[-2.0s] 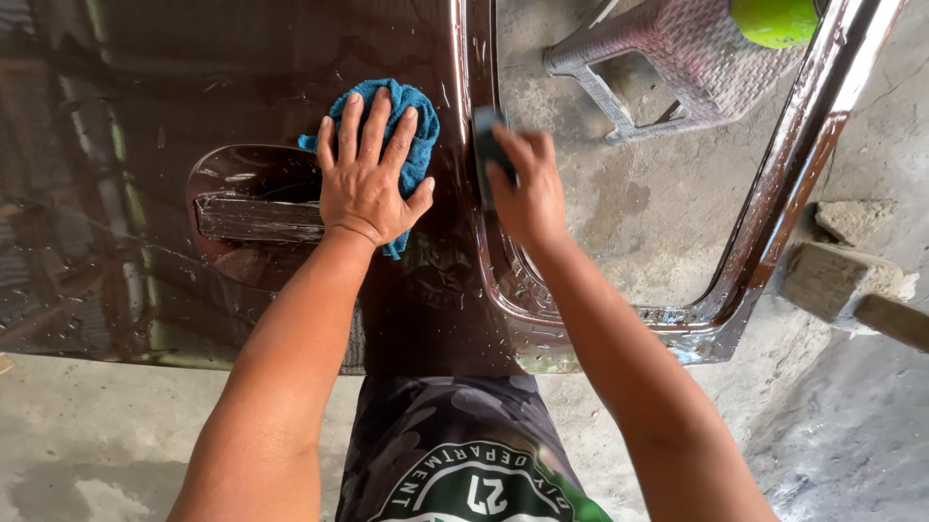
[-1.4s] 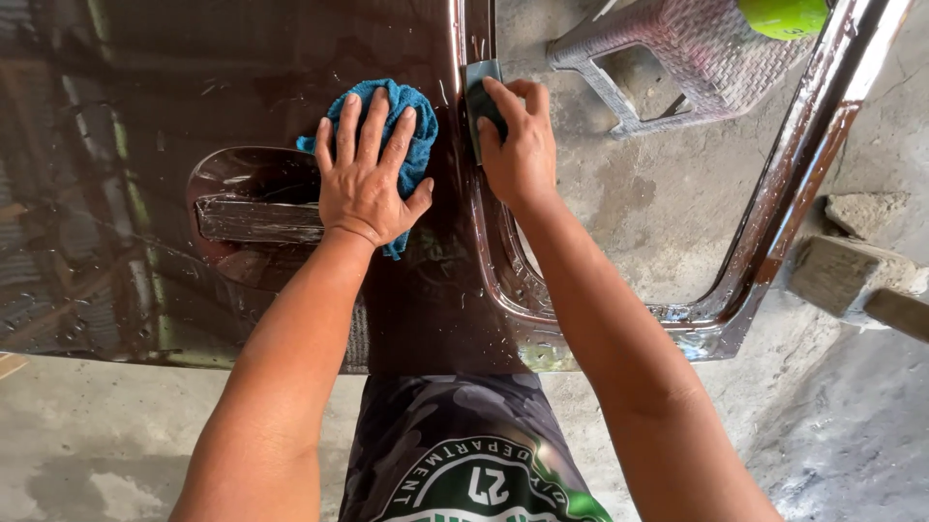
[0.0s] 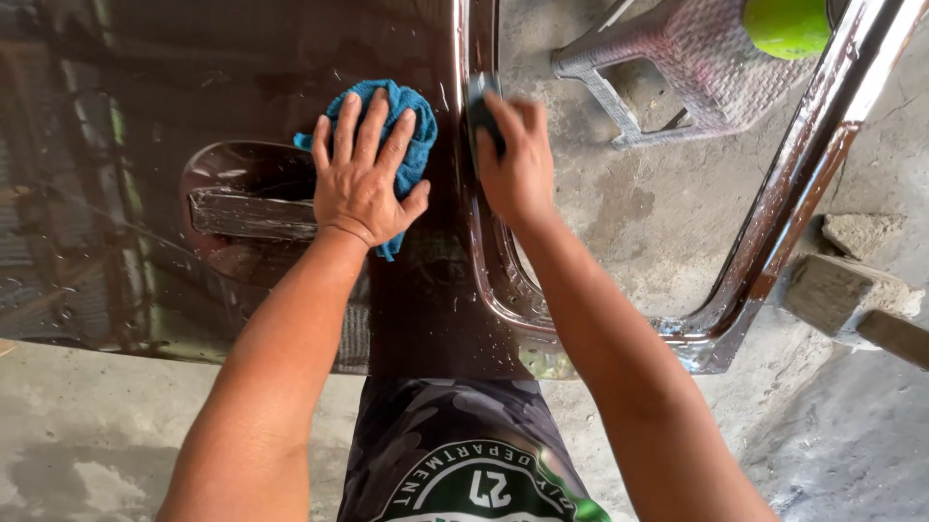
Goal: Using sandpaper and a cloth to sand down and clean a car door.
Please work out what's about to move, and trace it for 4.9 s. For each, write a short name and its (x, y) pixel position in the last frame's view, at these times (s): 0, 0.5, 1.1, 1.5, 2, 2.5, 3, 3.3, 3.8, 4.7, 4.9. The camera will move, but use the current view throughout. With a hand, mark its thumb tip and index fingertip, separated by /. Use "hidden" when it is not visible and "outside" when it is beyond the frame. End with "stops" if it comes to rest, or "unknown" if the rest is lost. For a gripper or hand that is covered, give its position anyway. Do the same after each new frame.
dark folded sandpaper: (485, 119) (518, 287) (501, 253) (489, 165) (525, 291) (489, 190) (487, 153) (496, 226) (488, 128) (490, 154) (506, 273)
right hand: (485, 132)/(490, 95) (518, 297)/(518, 267) (504, 268)/(509, 235) (491, 180)/(498, 144) (523, 300)/(527, 270) (494, 210)/(497, 172) (487, 164)/(496, 127) (497, 239)/(501, 205) (485, 141)/(493, 104) (489, 168)/(498, 129) (509, 289)/(510, 258)

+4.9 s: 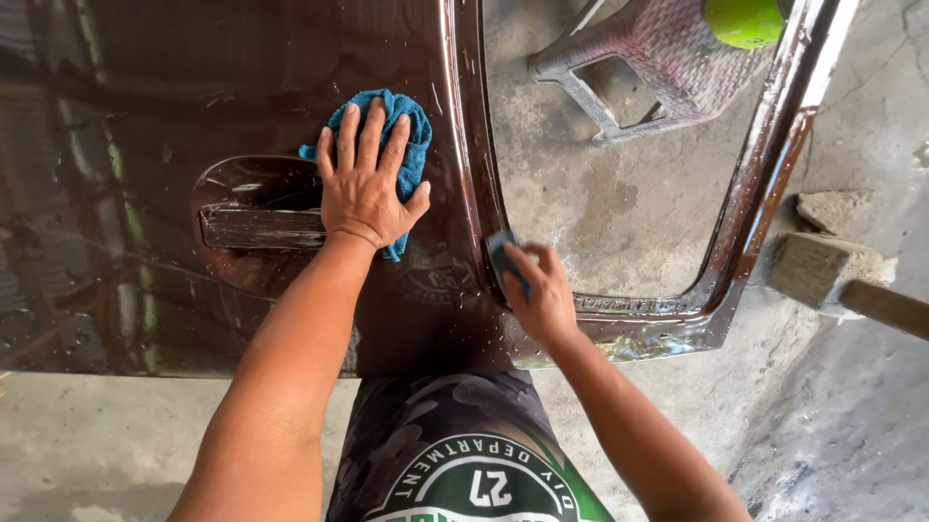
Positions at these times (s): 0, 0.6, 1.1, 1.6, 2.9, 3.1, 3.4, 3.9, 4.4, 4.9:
blue cloth: (374, 157) (372, 160) (377, 157) (373, 153) (375, 153) (370, 149) (422, 101) (498, 282) (561, 308) (479, 292)
dark folded sandpaper: (507, 262) (498, 161) (494, 130) (505, 269) (489, 201) (510, 268) (519, 277) (577, 295) (633, 319) (631, 324)
left hand: (426, 184)/(406, 117) (423, 189)/(402, 120) (425, 188)/(405, 118) (423, 183)/(403, 116) (423, 179)/(403, 114) (423, 177)/(401, 108) (482, 125)/(459, 56) (547, 314)/(527, 254) (589, 335)/(588, 289) (537, 308)/(509, 264)
right hand: (510, 277)/(509, 248) (500, 178)/(502, 143) (501, 146)/(500, 114) (508, 277)/(508, 248) (491, 213)/(495, 181) (516, 283)/(512, 255) (525, 295)/(522, 268) (574, 309)/(579, 281) (631, 329)/(637, 303) (628, 335)/(633, 308)

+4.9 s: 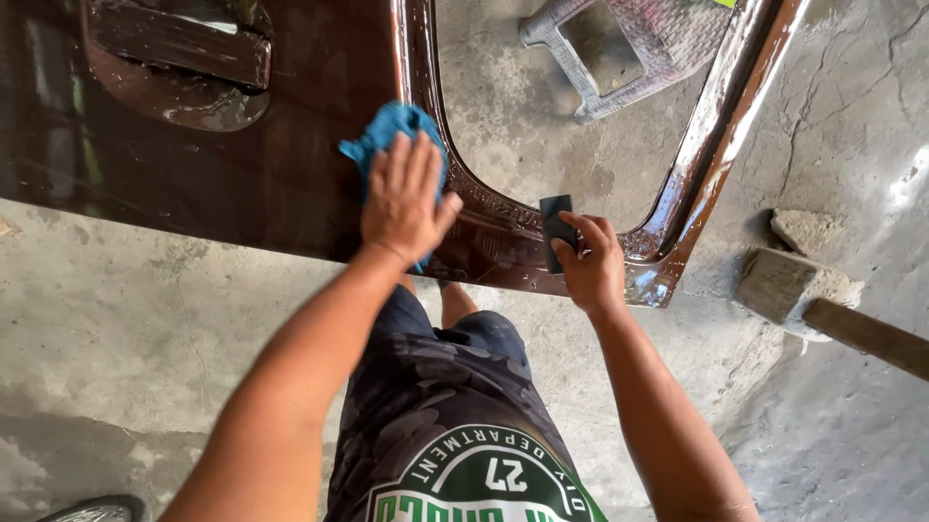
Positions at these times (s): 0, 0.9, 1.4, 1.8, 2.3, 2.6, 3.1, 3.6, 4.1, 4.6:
blue cloth: (396, 167) (312, 151) (317, 129) (316, 108) stops
dark folded sandpaper: (559, 232) (466, 190) (483, 203) (428, 151) (427, 129) (436, 174) (425, 111) (428, 88) (433, 160) (433, 169)
left hand: (458, 196)/(434, 142) (370, 178)/(341, 122) (375, 158)/(342, 97) (378, 150)/(351, 86) stops
right hand: (554, 244)/(563, 214) (479, 202)/(471, 181) (497, 217)/(483, 198) (433, 160)/(433, 131) (420, 148)/(417, 122) (450, 181)/(439, 159) (430, 117)/(435, 88) (420, 104)/(421, 76) (443, 173)/(436, 153) (441, 185)/(439, 160)

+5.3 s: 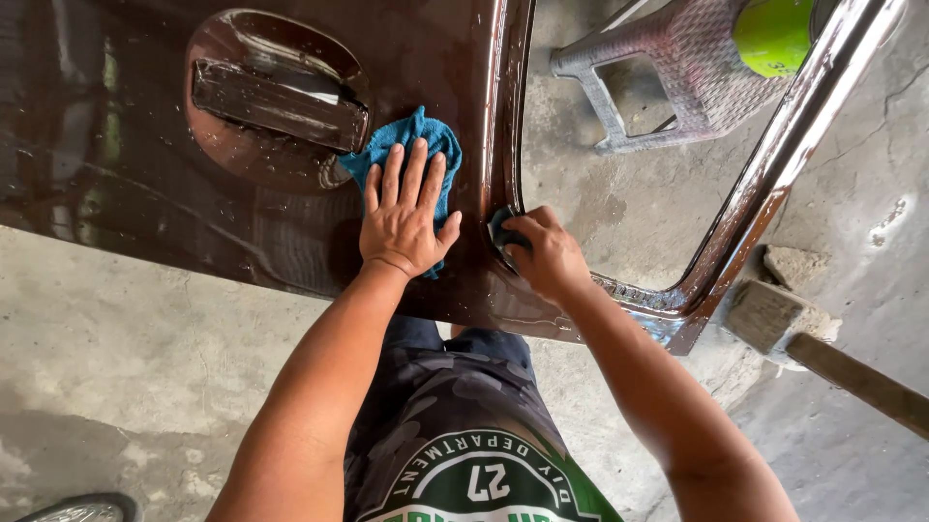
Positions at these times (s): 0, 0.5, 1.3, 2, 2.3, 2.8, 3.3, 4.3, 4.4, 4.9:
blue cloth: (408, 177) (411, 174) (480, 194) (619, 308) (602, 303) (437, 255) (438, 229) stops
dark folded sandpaper: (507, 233) (504, 166) (601, 283) (687, 334) (675, 327) (537, 272) (562, 279) (511, 243) (531, 267) (510, 220)
left hand: (456, 213)/(438, 152) (461, 211)/(446, 149) (531, 238)/(510, 175) (642, 345)/(647, 301) (620, 340)/(628, 298) (479, 278)/(463, 233) (485, 258)/(471, 206) stops
right hand: (510, 240)/(509, 216) (504, 177)/(510, 150) (602, 293)/(604, 273) (686, 342)/(692, 323) (676, 335)/(679, 315) (550, 278)/(537, 266) (578, 290)/(569, 273) (522, 259)/(520, 240) (540, 276)/(532, 259) (512, 235)/(512, 215)

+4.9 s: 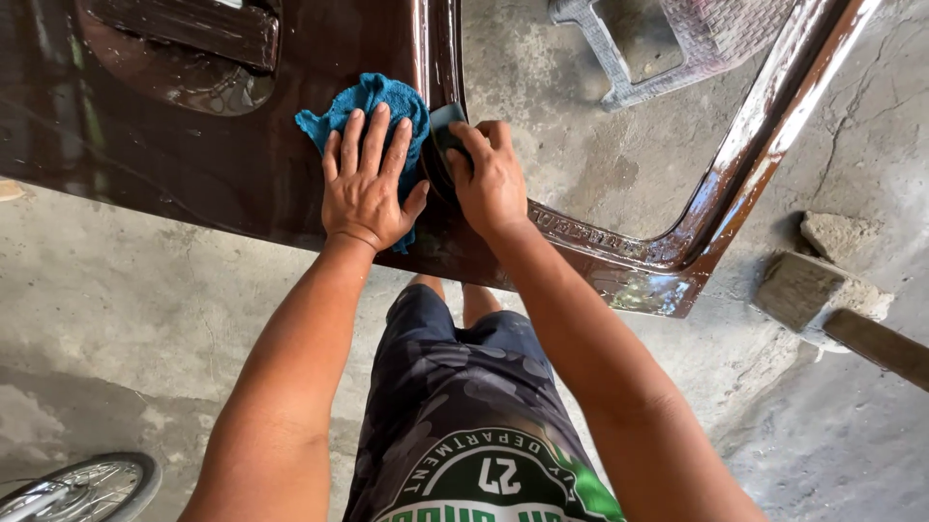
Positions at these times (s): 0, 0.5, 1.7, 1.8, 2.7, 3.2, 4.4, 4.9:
blue cloth: (369, 142) (372, 142) (371, 141) (372, 140) (372, 139) (392, 50) (366, 176) (357, 140)
dark folded sandpaper: (451, 136) (449, 146) (452, 158) (446, 104) (443, 121) (559, 219) (557, 227) (528, 217)
left hand: (426, 186)/(407, 121) (426, 183)/(408, 120) (427, 181)/(406, 116) (427, 183)/(407, 121) (428, 182)/(407, 119) (460, 90)/(436, 14) (415, 208)/(400, 151) (415, 166)/(375, 113)
right hand: (455, 154)/(453, 130) (459, 159)/(456, 135) (456, 171)/(457, 148) (446, 119)/(448, 94) (446, 142)/(443, 116) (560, 237)/(558, 220) (562, 238)/(558, 219) (535, 228)/(526, 210)

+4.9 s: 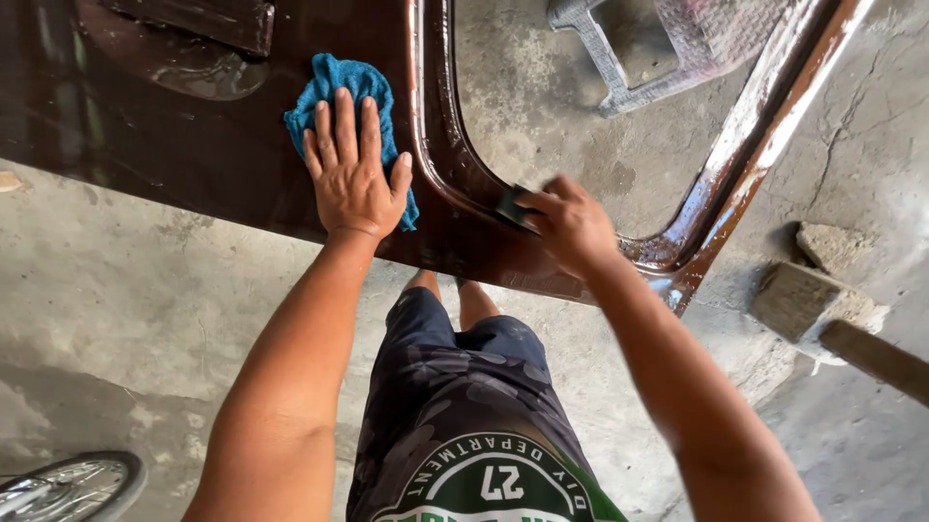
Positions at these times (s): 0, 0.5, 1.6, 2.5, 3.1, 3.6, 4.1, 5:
blue cloth: (348, 125) (344, 125) (347, 127) (349, 129) (344, 122) (346, 126) (382, 43) (518, 238)
dark folded sandpaper: (520, 207) (456, 162) (432, 145) (459, 180) (436, 133) (436, 74) (488, 191) (624, 285)
left hand: (407, 153)/(368, 99) (405, 154)/(367, 99) (410, 155)/(369, 100) (408, 155)/(369, 100) (408, 155)/(370, 99) (408, 154)/(369, 100) (438, 102)/(422, 26) (559, 281)/(556, 225)
right hand: (526, 219)/(518, 201) (459, 180)/(460, 158) (438, 159)/(437, 135) (466, 194)/(464, 171) (438, 149)/(440, 127) (423, 81)/(431, 62) (491, 205)/(489, 188) (619, 285)/(631, 269)

